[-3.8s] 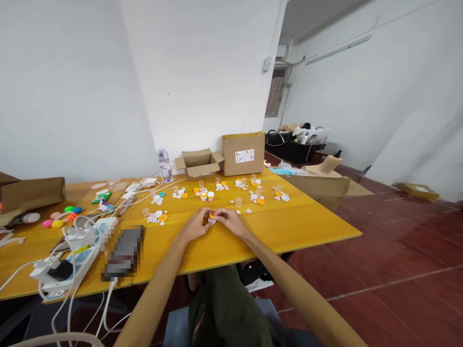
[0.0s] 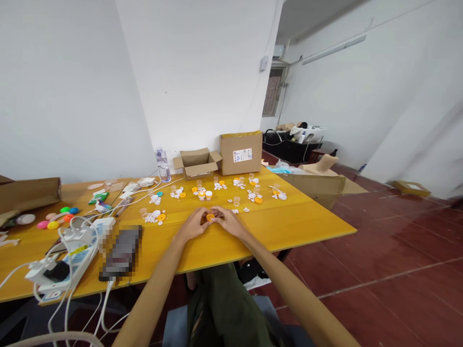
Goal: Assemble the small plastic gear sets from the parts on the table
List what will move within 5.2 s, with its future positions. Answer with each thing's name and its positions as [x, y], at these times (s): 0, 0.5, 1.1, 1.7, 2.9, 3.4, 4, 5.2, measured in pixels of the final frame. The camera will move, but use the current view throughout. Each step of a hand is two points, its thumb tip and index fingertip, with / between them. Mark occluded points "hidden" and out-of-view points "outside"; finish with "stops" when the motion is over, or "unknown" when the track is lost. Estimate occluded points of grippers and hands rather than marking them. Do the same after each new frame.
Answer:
round orange gear housing: [210, 217] [210, 217] [210, 217] [210, 217] [205, 211] [205, 212] hidden [197, 207]
small white plastic piece: [235, 211] [235, 211] [235, 211] [233, 212] [226, 214] [216, 218] [214, 218] hidden
left hand: [209, 222]/[210, 218] [210, 221]/[210, 218] [208, 222]/[210, 217] [209, 221]/[211, 217] [204, 215]/[205, 213] [207, 215]/[211, 212] [211, 217]/[212, 221] [198, 210]/[198, 206]
right hand: [210, 221]/[206, 213] [211, 221]/[206, 213] [237, 210]/[231, 207] [234, 212]/[230, 215] [229, 215]/[227, 219] [219, 220]/[216, 222] [214, 220]/[211, 222] [217, 220]/[213, 217]

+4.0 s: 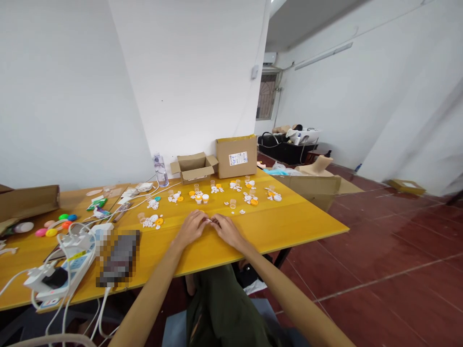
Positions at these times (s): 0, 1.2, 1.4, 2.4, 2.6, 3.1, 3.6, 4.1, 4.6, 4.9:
small white gear: [242, 212] [242, 212] [242, 212] [242, 212] [240, 212] [235, 212] [230, 212] stops
left hand: [208, 220]/[209, 224] [196, 213]/[195, 210] [196, 213]/[196, 210] [197, 207]/[197, 213] [197, 207]/[198, 213] [199, 208]/[198, 213] [199, 209]/[199, 214] [201, 212]/[200, 214] [202, 217]/[200, 217] [203, 217]/[200, 217]
right hand: [211, 223]/[208, 225] [214, 223]/[211, 221] [217, 224]/[214, 224] [222, 225]/[224, 219] [224, 221]/[227, 216] [232, 219]/[235, 215] [228, 223]/[224, 218] [228, 223]/[225, 219] [222, 225]/[216, 222] [208, 224]/[200, 216]

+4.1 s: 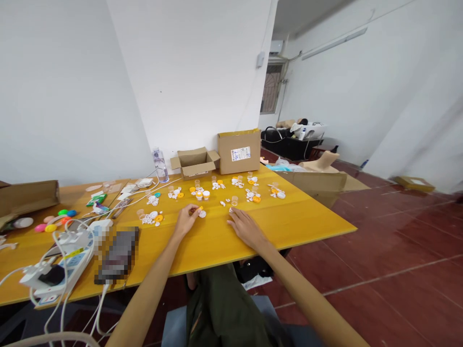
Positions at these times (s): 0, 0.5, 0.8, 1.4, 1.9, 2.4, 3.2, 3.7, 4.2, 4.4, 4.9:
white gear shaft: [223, 203] [223, 203] [223, 203] [223, 203] [223, 203] [223, 203] [223, 203] [223, 203] [223, 203] [223, 203] [212, 208]
left hand: [201, 209]/[200, 211] [202, 214]/[200, 214] [203, 215]/[200, 215] [203, 215]/[201, 216] stops
right hand: [228, 221]/[226, 217] [222, 223]/[216, 219] [209, 221]/[201, 213] [208, 221]/[199, 214] [208, 221]/[201, 215] [208, 221]/[200, 215] [224, 207]/[220, 205] [232, 210]/[228, 210] [230, 212]/[222, 209] [227, 212]/[222, 208] [224, 213]/[218, 211]

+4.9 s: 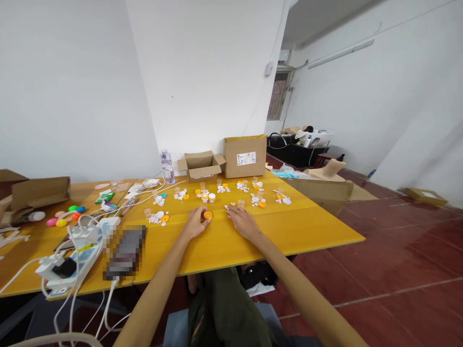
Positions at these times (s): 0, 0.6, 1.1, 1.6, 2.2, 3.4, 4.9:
small white gear: [236, 214] [236, 214] [236, 214] [236, 214] hidden [226, 214] [213, 211]
white gear shaft: [226, 207] [227, 208] [219, 209] [210, 214] [202, 208] stops
left hand: [207, 220]/[209, 213] [207, 220]/[209, 213] [208, 219]/[213, 210] [210, 216]/[212, 216] [205, 208]/[204, 209] [205, 209]/[204, 208] [203, 209]/[200, 207]
right hand: [230, 216]/[223, 213] [231, 215]/[223, 213] [225, 220]/[215, 213] [217, 227]/[208, 219] [232, 219]/[225, 220] [226, 215]/[217, 215] [208, 218]/[207, 216]

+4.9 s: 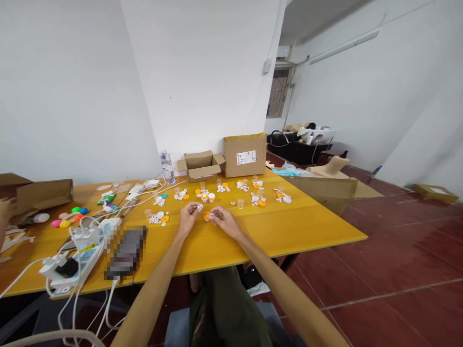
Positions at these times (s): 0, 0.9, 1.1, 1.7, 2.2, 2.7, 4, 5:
white gear shaft: [200, 207] [204, 210] [205, 211] [207, 212] stops
left hand: [202, 209]/[200, 207] [207, 213]/[204, 213] [208, 214]/[205, 213] [207, 214]/[208, 214] [209, 213]/[208, 214] [209, 215]/[207, 215] [211, 216]/[208, 216] [211, 218]/[208, 217]

